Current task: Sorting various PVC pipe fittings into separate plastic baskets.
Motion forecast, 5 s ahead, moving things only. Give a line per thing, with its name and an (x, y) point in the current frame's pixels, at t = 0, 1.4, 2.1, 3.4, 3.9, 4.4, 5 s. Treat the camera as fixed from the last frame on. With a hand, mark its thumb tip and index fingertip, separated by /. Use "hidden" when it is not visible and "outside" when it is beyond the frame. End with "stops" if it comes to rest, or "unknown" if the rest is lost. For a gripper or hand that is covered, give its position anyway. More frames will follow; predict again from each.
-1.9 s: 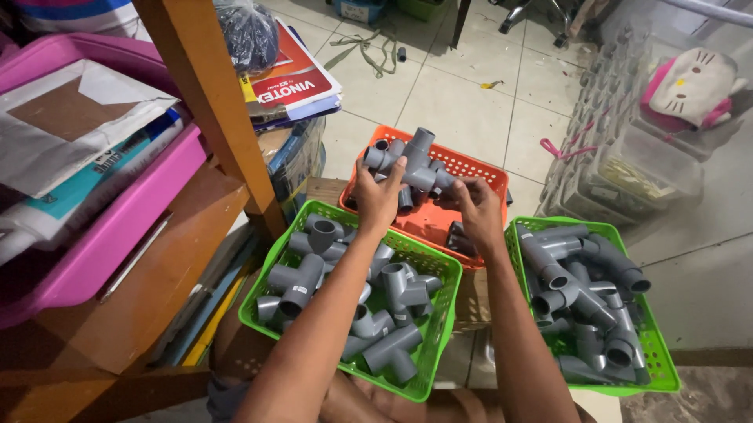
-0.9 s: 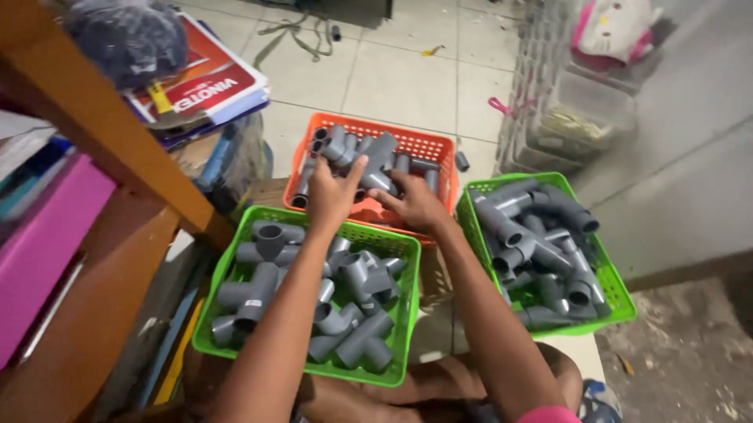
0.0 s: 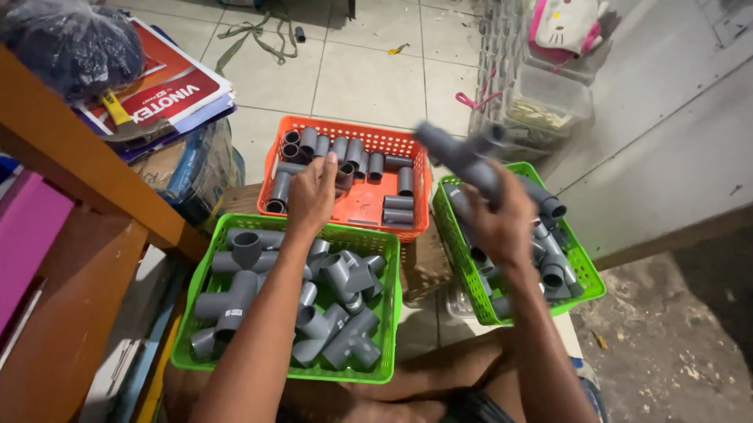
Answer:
gray PVC tee fitting: (466, 157) (530, 224) stops
gray PVC tee fitting: (345, 278) (340, 280) (361, 216) (350, 173) (351, 174) (360, 179) (353, 172)
short gray PVC pipe piece: (398, 217) (398, 217) hidden hidden (391, 170) (375, 163) hidden
left hand: (332, 157)/(339, 167) (323, 153)/(337, 165) (328, 154)/(352, 175) (363, 185)/(341, 161) (363, 190)/(346, 161) (360, 198)/(352, 169) (359, 188)/(343, 168)
right hand: (464, 188)/(485, 163) (341, 305)/(329, 265) (352, 221)/(374, 176) (390, 215)/(390, 208) (382, 181)/(395, 162) (384, 163)/(389, 144) (395, 168)/(392, 147)

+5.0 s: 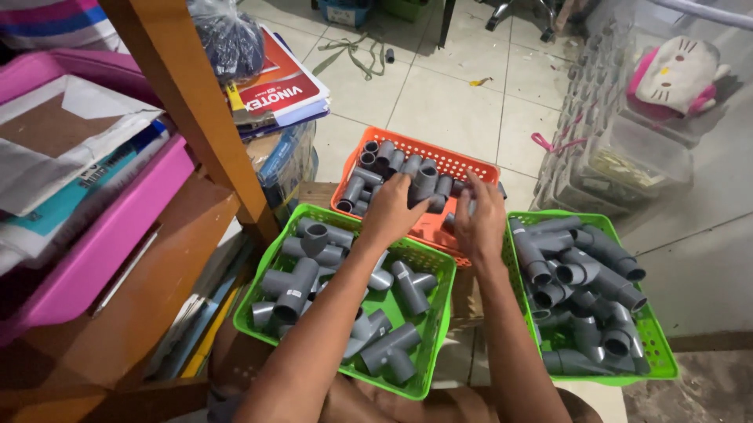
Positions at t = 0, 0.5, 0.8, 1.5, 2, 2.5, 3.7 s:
short gray PVC pipe piece: hidden (471, 199) (463, 194) (455, 195) hidden hidden hidden
left hand: (428, 204)/(416, 182) (428, 188)/(402, 168) (426, 183)/(395, 160) (428, 191)/(400, 164) (432, 195)/(408, 168) (427, 177)/(400, 164) (422, 190)/(410, 181)
right hand: (467, 192)/(468, 170) (447, 217)/(443, 214) (475, 191)/(479, 180) (471, 189)/(457, 183) (446, 199)/(449, 185) (434, 214)/(443, 189) unknown

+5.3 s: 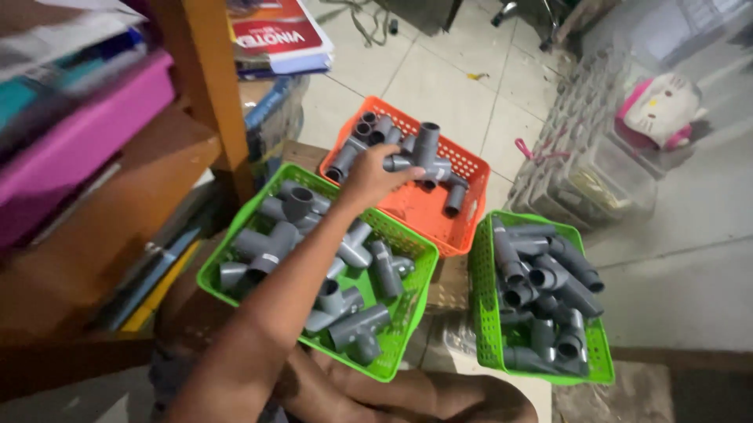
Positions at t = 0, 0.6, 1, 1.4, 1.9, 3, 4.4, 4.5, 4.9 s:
gray PVC tee fitting: (426, 159) (427, 151) (428, 150) (426, 148) (426, 148) (427, 153) (651, 323) (651, 341) (630, 335)
left hand: (420, 172)/(406, 153) (424, 164)/(407, 144) (427, 160)/(412, 147) (422, 157)/(407, 144) (427, 160)/(408, 143) (426, 164)/(407, 144) (408, 130)/(417, 144) stops
right hand: (476, 335)/(451, 309) (420, 183)/(431, 173) (425, 184)/(446, 166) (428, 182)/(440, 170) (423, 182)/(441, 166) (470, 157)/(455, 155) (632, 338)/(655, 340) (636, 353)/(668, 357) (624, 355)/(651, 348)

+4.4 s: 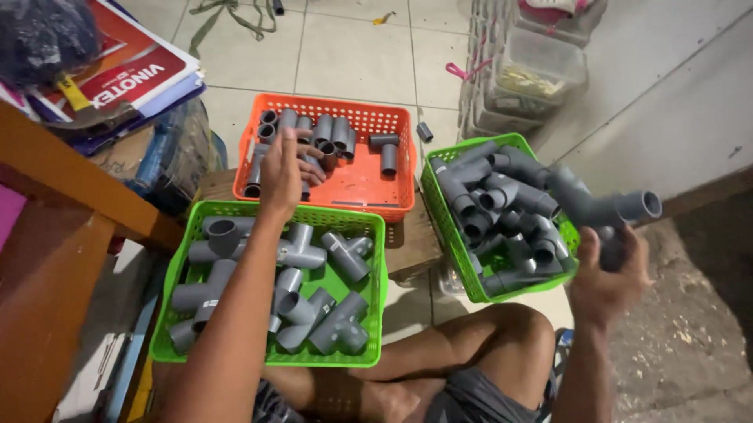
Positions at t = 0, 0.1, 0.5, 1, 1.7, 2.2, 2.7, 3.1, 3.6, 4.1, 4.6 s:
gray PVC tee fitting: (600, 211) (611, 226) (594, 226) (569, 234) (564, 239) stops
gray PVC tee fitting with label: (347, 255) (347, 255) (347, 255) (347, 255) (347, 255) (347, 255) (347, 255) (347, 255) (341, 252) (349, 278) (357, 242)
left hand: (288, 129)/(312, 136) (286, 130)/(312, 137) (290, 131)/(312, 140) (289, 132)/(312, 142) (306, 139)/(312, 151) (331, 160)/(330, 163) (329, 162)/(316, 180) (327, 162)/(317, 178) (326, 162)/(314, 180) (318, 151)/(311, 175) (312, 146)/(314, 174)
right hand: (590, 232)/(611, 226) (603, 242)/(632, 234) (597, 247)/(617, 230) (567, 251)/(586, 223) (371, 318)/(372, 283) (378, 303)/(354, 268) (347, 286)/(349, 256) (343, 287)/(343, 239) (347, 275)/(349, 239) (360, 268)/(355, 241) (365, 265)/(368, 220)

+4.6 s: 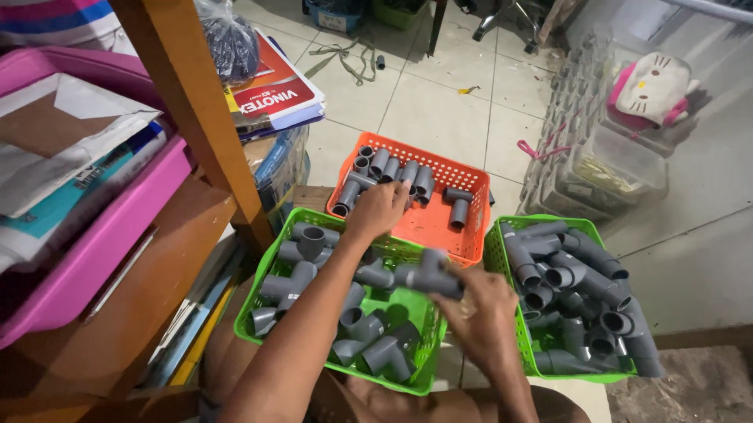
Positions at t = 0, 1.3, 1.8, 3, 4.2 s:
gray PVC tee fitting with label: (429, 277) (407, 176) (409, 181) stops
left hand: (409, 185)/(401, 208) (411, 191)/(396, 165) (415, 195)/(398, 175) (414, 190)/(395, 171) (411, 194)/(389, 171)
right hand: (433, 300)/(446, 260) (413, 209)/(431, 199) (419, 207)/(433, 190) (437, 190)/(439, 181) (448, 191)/(454, 184)

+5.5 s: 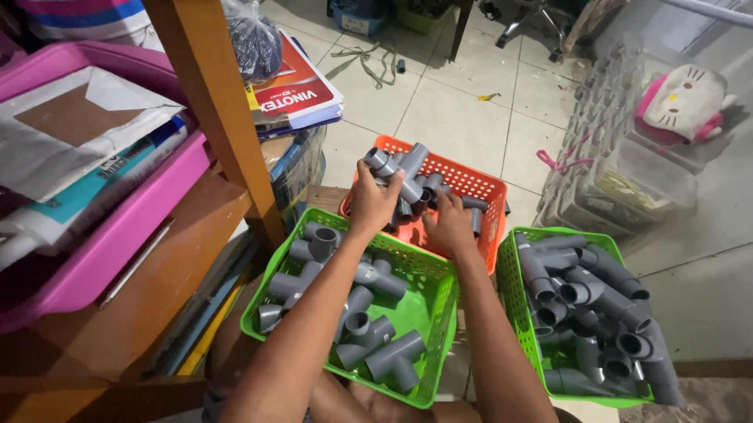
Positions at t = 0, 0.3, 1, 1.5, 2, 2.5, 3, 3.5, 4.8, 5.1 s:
gray PVC tee fitting with label: (404, 175) (406, 178) (409, 179) (407, 177) (407, 173) (419, 187) (524, 187) (646, 251) (627, 254) (624, 250)
left hand: (401, 174)/(376, 164) (403, 176)/(378, 165) (405, 176)/(380, 167) (400, 171)/(379, 164) (403, 165)/(380, 162) (425, 185)/(403, 168) (406, 167)/(414, 170) stops
right hand: (423, 218)/(435, 193) (425, 212)/(436, 202) (430, 222)/(443, 212) (452, 200)/(443, 184) (445, 203)/(434, 188) (413, 209)/(424, 209) (507, 209)/(522, 190) (650, 277)/(667, 264) (645, 262)/(643, 256) (636, 253)/(641, 253)

